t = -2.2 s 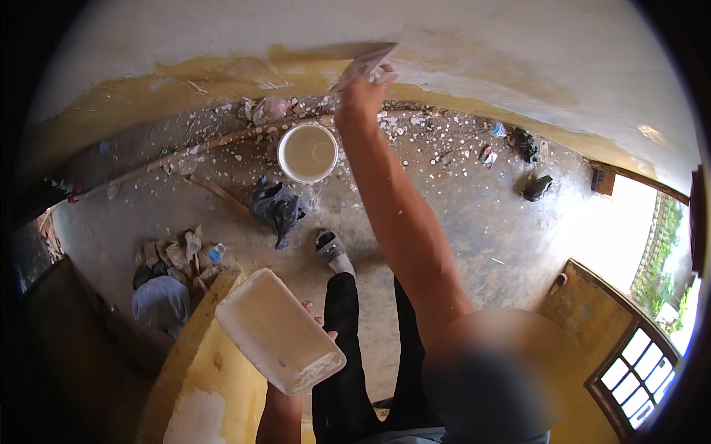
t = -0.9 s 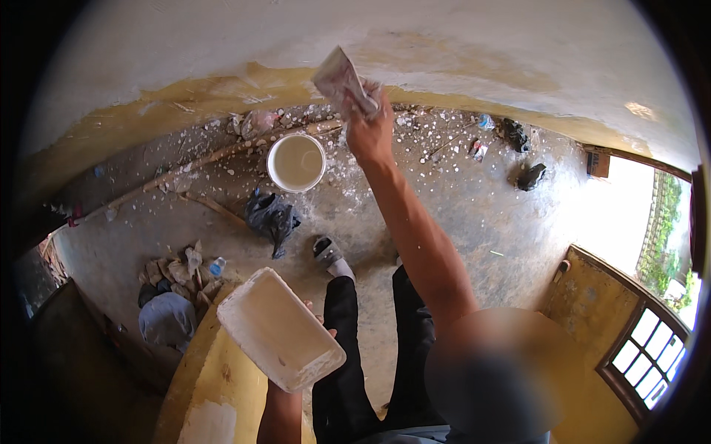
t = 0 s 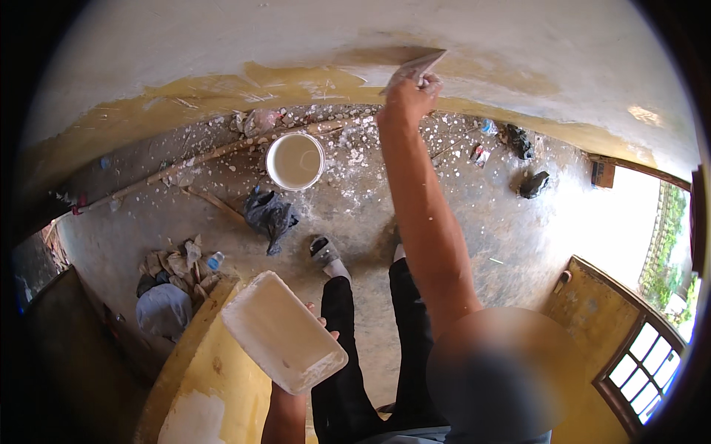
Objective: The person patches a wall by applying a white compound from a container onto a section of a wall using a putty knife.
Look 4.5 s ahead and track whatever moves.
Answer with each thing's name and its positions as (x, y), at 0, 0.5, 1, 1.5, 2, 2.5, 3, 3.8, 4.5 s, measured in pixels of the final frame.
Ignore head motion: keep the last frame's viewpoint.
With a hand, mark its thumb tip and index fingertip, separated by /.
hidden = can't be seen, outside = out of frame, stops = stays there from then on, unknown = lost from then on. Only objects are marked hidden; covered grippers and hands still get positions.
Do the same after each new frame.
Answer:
white rectangular plastic container: (283, 332) (294, 331) (313, 329) (280, 331) (272, 332) (287, 328) (318, 323) (336, 322) (355, 322)
wide putty knife: (414, 69) (419, 113) (490, 84) (434, 100) (363, 74) (467, 93) (441, 96) (501, 116) (504, 97)
left hand: (266, 335)/(294, 306) (277, 335)/(302, 304) (293, 333)/(320, 301) (263, 330)/(290, 304) (251, 330)/(278, 307) (266, 327)/(296, 301) (300, 324)/(328, 296) (317, 326)/(343, 295) (333, 325)/(362, 294)
right hand: (400, 76)/(420, 73) (429, 118)/(430, 116) (483, 85)/(484, 91) (441, 95)/(436, 106) (352, 91)/(360, 85) (451, 77)/(449, 83) (441, 103)/(443, 99) (507, 113)/(506, 110) (502, 101)/(506, 102)

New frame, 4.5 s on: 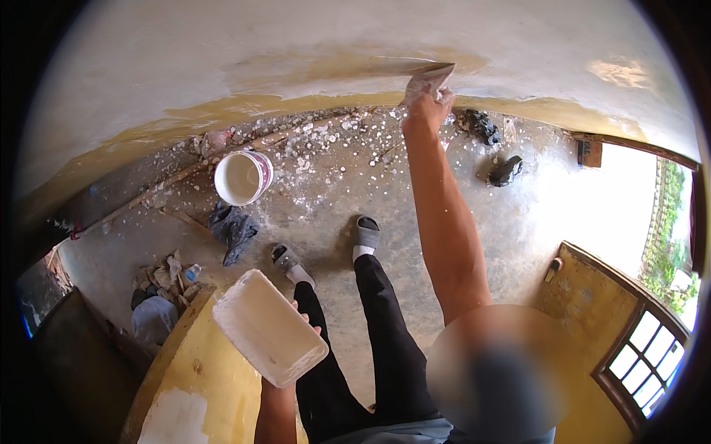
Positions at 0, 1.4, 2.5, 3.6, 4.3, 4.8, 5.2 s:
white rectangular plastic container: (269, 327) (278, 322) (267, 331) (233, 340) (250, 341) (211, 359) (184, 397)
wide putty knife: (430, 82) (465, 83) (402, 88) (353, 64) (290, 106) (493, 346) (501, 295)
left hand: (249, 330)/(274, 303) (259, 330)/(283, 298) (252, 333)/(276, 306) (218, 340)/(237, 317) (231, 344)/(253, 320) (183, 358)/(201, 325) (129, 387)/(134, 356)
right hand: (427, 88)/(435, 87) (464, 82)/(470, 84) (404, 89)/(413, 90) (329, 63)/(344, 58) (296, 133)/(300, 104) (490, 347)/(491, 348) (501, 306)/(504, 295)

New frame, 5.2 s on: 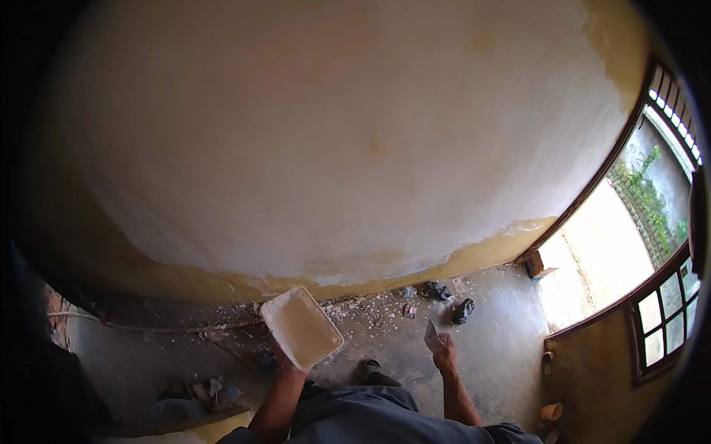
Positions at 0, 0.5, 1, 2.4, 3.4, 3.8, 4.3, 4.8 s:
white rectangular plastic container: (301, 327) (327, 298) (335, 289) (284, 310) (278, 321) (283, 318) stops
wide putty knife: (433, 336) (351, 247) (337, 274) (420, 196) (525, 103) (456, 95) (506, 58) (528, 53)
left hand: (275, 322)/(294, 306) (291, 280)/(322, 263) (296, 276)/(327, 258) (261, 304)/(281, 291) (249, 322)/(269, 297) (257, 322)/(277, 297) (258, 320)/(277, 296) (257, 329)/(273, 298)
right hand: (436, 341)/(437, 337) (364, 234)/(374, 213) (341, 264)/(340, 241) (431, 203)/(427, 200) (524, 103)/(526, 102) (459, 110)/(463, 109) (501, 60)/(502, 68) (543, 13)/(547, 12)

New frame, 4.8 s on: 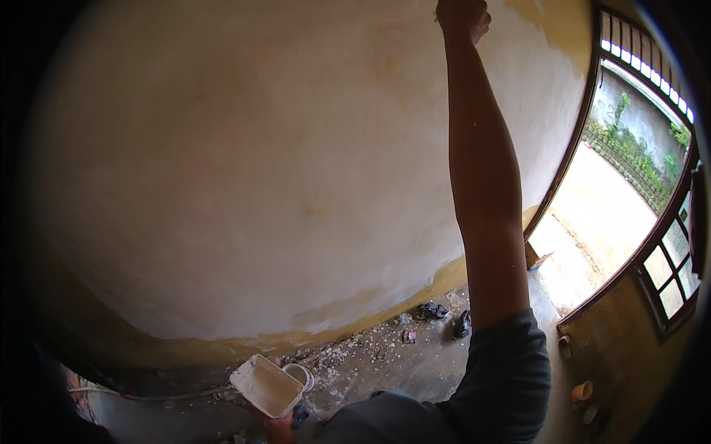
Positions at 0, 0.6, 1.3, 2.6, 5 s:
white rectangular plastic container: (267, 386) (297, 369) (301, 377) (314, 372) (323, 364)
wide putty knife: (445, 57) (471, 41) (413, 79) (453, 119) (365, 158)
left hand: (244, 396)/(254, 367) (271, 381)/(282, 356) (279, 381)/(289, 359) (289, 381)/(301, 363) (295, 366)/(308, 349)
right hand: (450, 4)/(455, 1) (470, 42)/(473, 46) (433, 76)/(427, 78) (451, 123)/(455, 120) (388, 158)/(388, 148)

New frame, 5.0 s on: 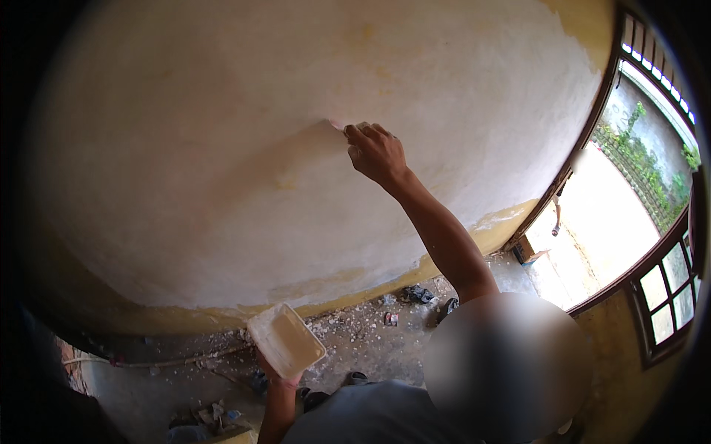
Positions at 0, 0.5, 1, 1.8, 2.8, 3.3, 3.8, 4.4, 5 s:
white rectangular plastic container: (287, 341) hidden hidden hidden hidden (274, 334) (264, 340) stops
wide putty knife: (339, 128) (412, 92) (426, 46) (489, 66) (428, 261) (394, 331) (275, 328) (258, 337) (287, 325)
right hand: (364, 130)/(365, 119) (433, 100)/(436, 89) (423, 64)/(428, 53) (487, 59)/(493, 59) (410, 392)/(419, 382) (406, 338)/(409, 336) (275, 319)/(277, 301) (257, 328)/(260, 309) (283, 312)/(293, 294)

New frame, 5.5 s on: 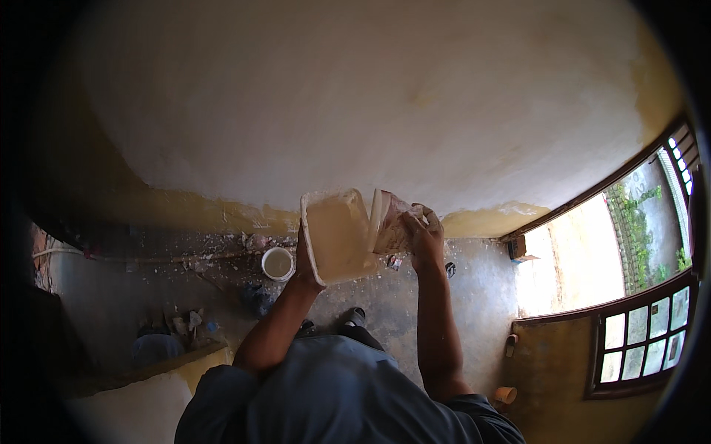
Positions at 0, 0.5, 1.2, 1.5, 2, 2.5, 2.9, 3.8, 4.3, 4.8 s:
white rectangular plastic container: (339, 236) (369, 231) (423, 220) (411, 224) (392, 231) (374, 237) (384, 232) (389, 228) (393, 229) (394, 234)
wide putty knife: (390, 223) (407, 225) (475, 197) (525, 163) (516, 150) (550, 120) (529, 117) (570, 93) (578, 107) (572, 80)
left hand: (320, 216)/(352, 210) (352, 209)/(382, 205) (410, 203)/(425, 197) unknown
right hand: (403, 216)/(408, 208) (421, 218)/(423, 215) (489, 196)/(485, 194) (530, 167)/(528, 165) (518, 153)/(517, 152) (558, 121)/(556, 122) (529, 127)/(532, 118) (559, 102)/(566, 95) (581, 110)/(577, 111) (567, 91)/(568, 88)

